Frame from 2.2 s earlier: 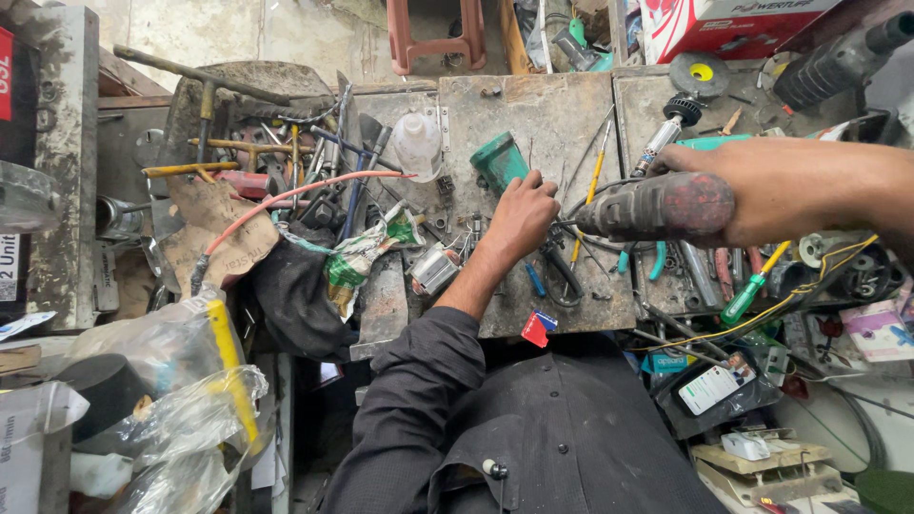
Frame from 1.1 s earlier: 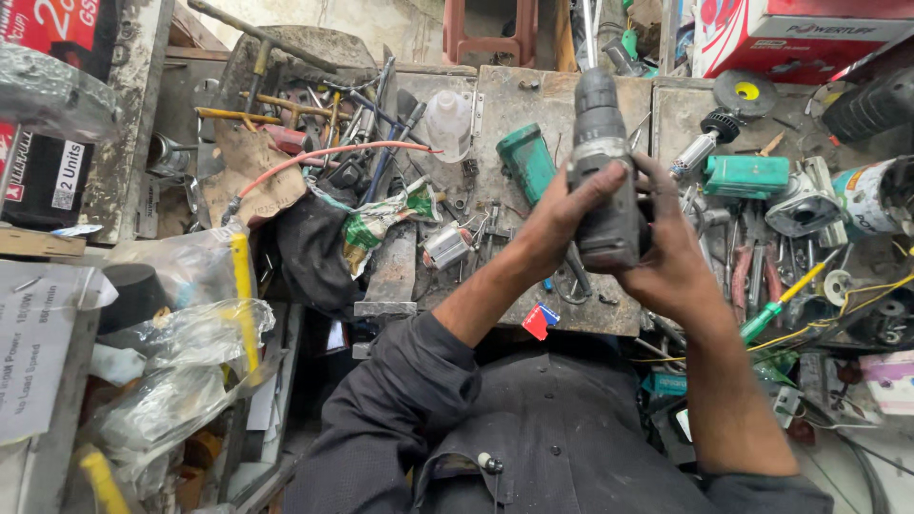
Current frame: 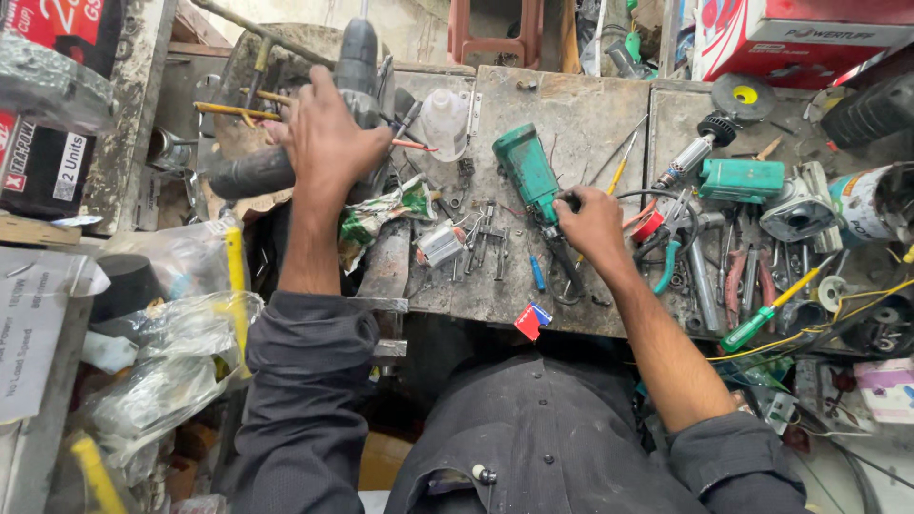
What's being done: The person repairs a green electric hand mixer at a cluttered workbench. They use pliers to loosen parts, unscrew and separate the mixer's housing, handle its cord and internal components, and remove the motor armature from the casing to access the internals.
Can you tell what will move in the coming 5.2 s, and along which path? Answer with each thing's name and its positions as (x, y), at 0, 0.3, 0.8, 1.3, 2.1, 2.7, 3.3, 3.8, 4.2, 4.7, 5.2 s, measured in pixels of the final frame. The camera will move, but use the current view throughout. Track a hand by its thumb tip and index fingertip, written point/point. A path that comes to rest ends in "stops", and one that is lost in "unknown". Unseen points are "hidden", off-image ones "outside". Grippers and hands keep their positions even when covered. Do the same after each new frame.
black and red cordless drill: (336, 136) (319, 170) stops
left hand: (381, 132)/(326, 83) (366, 157)/(308, 117) (367, 150)/(310, 121) (516, 192)/(496, 165) (547, 171)/(477, 147) stops

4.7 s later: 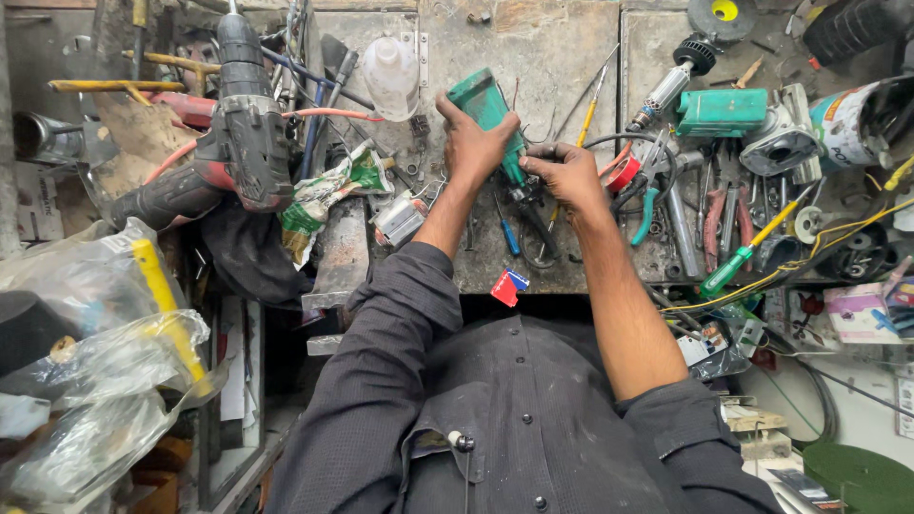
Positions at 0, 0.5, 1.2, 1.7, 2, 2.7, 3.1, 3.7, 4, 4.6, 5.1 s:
green motor housing: (486, 111) (486, 112) (504, 105) (504, 112) (510, 121) (534, 145) (515, 139) (501, 122) (494, 120) (448, 80) (453, 62)
black power cord: (617, 137) (619, 137) (620, 138) (620, 137) (620, 137) (621, 137) (622, 137) (621, 138) (618, 138) (592, 146) (592, 146)
left hand: (515, 115)/(434, 91) (516, 116)/(436, 93) (523, 109)/(496, 93) (528, 129)/(485, 96) (538, 147)/(495, 105) (566, 169)/(512, 126) (551, 163)/(497, 126) (520, 130)/(481, 108) (496, 110)/(475, 91) (441, 55)/(452, 52) (446, 20)/(465, 34)
right hand: (522, 161)/(526, 154) (522, 161)/(527, 153) (525, 187)/(542, 167) (529, 186)/(544, 177) (535, 186)/(548, 181) (554, 196)/(560, 189) (543, 193)/(553, 189) (529, 197)/(536, 188) (526, 205)/(522, 188) (703, 186)/(705, 177) (564, 193)/(567, 179)

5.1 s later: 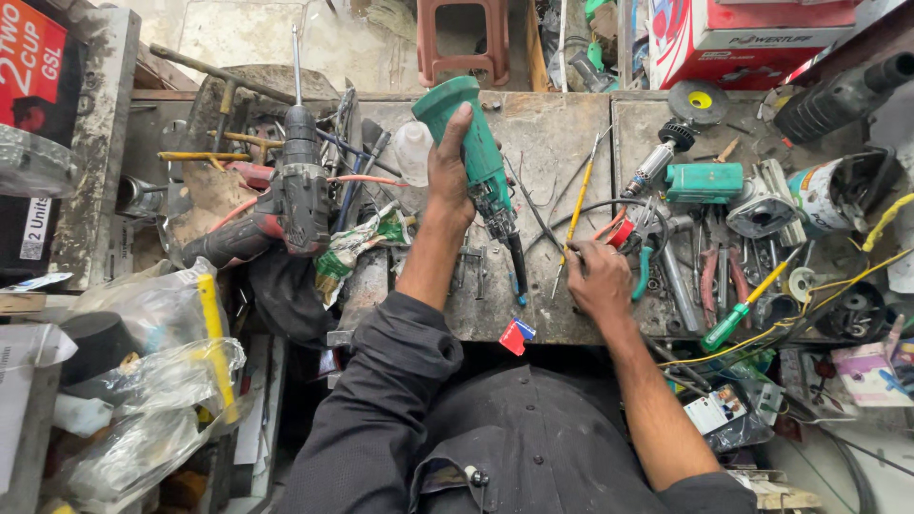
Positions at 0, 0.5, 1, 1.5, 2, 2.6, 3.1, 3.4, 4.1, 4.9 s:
green motor housing: (468, 140) (454, 116) (442, 106) (433, 103) (459, 113) (452, 96) (479, 111) (447, 72) (507, 79) (529, 139)
black power cord: (593, 204) (593, 204) (593, 204) (593, 204) (593, 204) (593, 204) (583, 208) (569, 179) (693, 232) (591, 229)
thin yellow screwdriver: (577, 208) (580, 196) (584, 218) (584, 218) (598, 205) (708, 237) (671, 245) stops
left hand: (463, 109)/(479, 119) (437, 84)/(475, 101) (410, 74)/(456, 81) (408, 72)/(454, 84) (442, 80)/(475, 85) (443, 64)/(471, 76) (491, 84)/(495, 75) (444, 37)/(456, 35) (531, 58)/(527, 62) (568, 161)/(532, 134)
right hand: (571, 252)/(573, 240) (563, 248)/(575, 240) (617, 253)/(627, 250) (669, 257)/(683, 252) (589, 252)/(604, 238) (691, 294)/(705, 292) (538, 227)/(551, 217) (600, 189)/(608, 187) (790, 207)/(784, 207) (608, 262)/(606, 254)

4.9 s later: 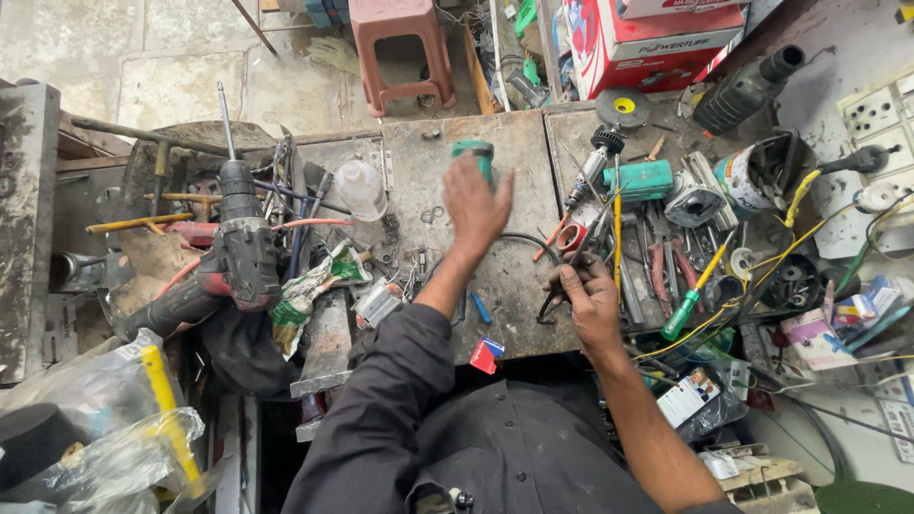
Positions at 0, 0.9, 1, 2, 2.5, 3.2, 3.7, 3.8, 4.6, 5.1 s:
green motor housing: (474, 160) (471, 178) stops
green rear housing cover: (638, 180) (640, 174) (650, 162) (598, 180) (534, 242) (536, 242) (544, 252) (547, 249) (532, 225) (529, 233)
black power cord: (536, 243) (529, 294) (528, 296) (522, 300) (485, 311) (488, 314) (494, 315) (493, 314) (514, 319) (515, 321)
left hand: (514, 176)/(477, 154) (433, 175)/(452, 201) (432, 177)/(451, 203) (479, 206)/(488, 210) (471, 211)/(477, 225) (491, 222)/(491, 229) (502, 234)/(501, 226) (505, 237)/(504, 231) (502, 240)/(502, 236) (504, 243)/(506, 241)
right hand: (565, 268)/(563, 260) (654, 199)/(650, 148) (660, 187)/(663, 139) (578, 214)/(604, 162) (540, 247)/(534, 229) (570, 231)/(536, 226) (580, 240)/(536, 230) (581, 239)/(541, 229) (526, 249)/(574, 195) (507, 255)/(557, 207)

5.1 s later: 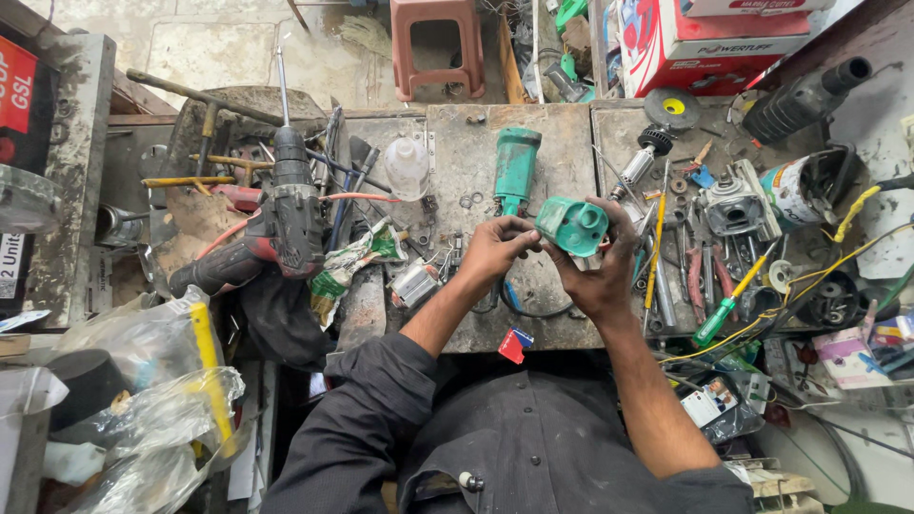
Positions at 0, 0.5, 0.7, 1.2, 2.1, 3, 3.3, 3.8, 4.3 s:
green rear housing cover: (573, 226) (578, 233) (577, 236) (575, 236) (595, 230) (581, 236) (584, 235) (573, 230) (580, 236)
black power cord: (543, 314) (532, 324) (531, 327) (528, 327) (518, 316) (508, 316) (510, 318) (507, 317) (523, 315)
left hand: (536, 235)/(536, 234) (538, 234)/(537, 232) (545, 237)/(537, 243) (545, 236)/(538, 241) (538, 252)/(552, 240) (542, 247)/(556, 237) (543, 248)/(554, 239) (549, 241)/(533, 232) (548, 258)/(556, 217)
right hand: (543, 247)/(601, 202) (610, 232)/(586, 217) (613, 235)/(593, 214) (609, 232)/(582, 218) (627, 225)/(602, 213) (607, 229)/(587, 220) (616, 228)/(591, 215) (595, 236)/(583, 214) (629, 212)/(612, 198)

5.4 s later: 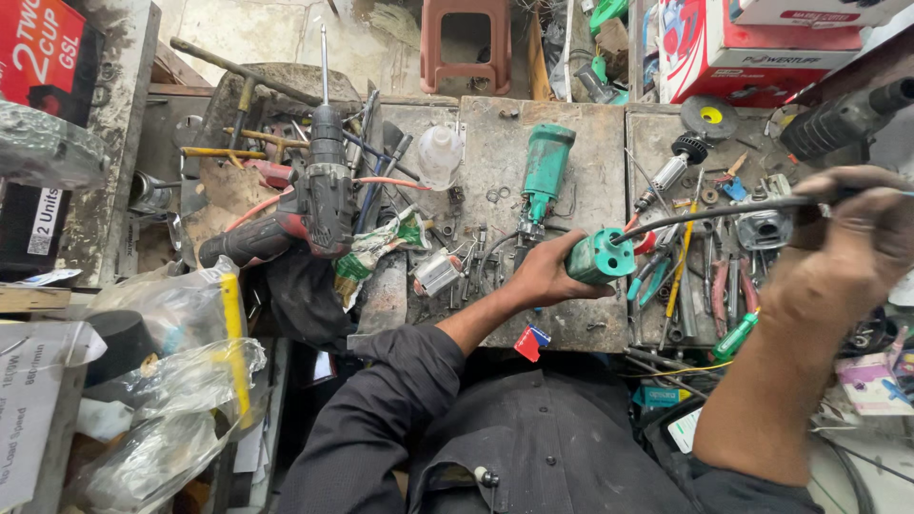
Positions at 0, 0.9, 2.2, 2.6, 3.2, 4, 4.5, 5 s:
green motor housing: (546, 164) (546, 164) (723, 32) (662, 26) (576, 18) (524, 51) (490, 58) (580, 94)
green rear housing cover: (601, 256) (598, 277) (581, 240) (550, 210) (561, 221) (555, 245) (537, 249) (559, 262)
black power cord: (721, 211) (650, 254) (689, 307) stops
left hand: (607, 295)/(596, 248) (579, 295)/(580, 250) outside unknown
right hand: (853, 189)/(813, 191) (631, 280)/(647, 255) (571, 268)/(611, 226) (525, 238)/(570, 193) (520, 250)/(576, 200) (544, 284)/(563, 231) (540, 282)/(552, 223) (553, 294)/(554, 239)

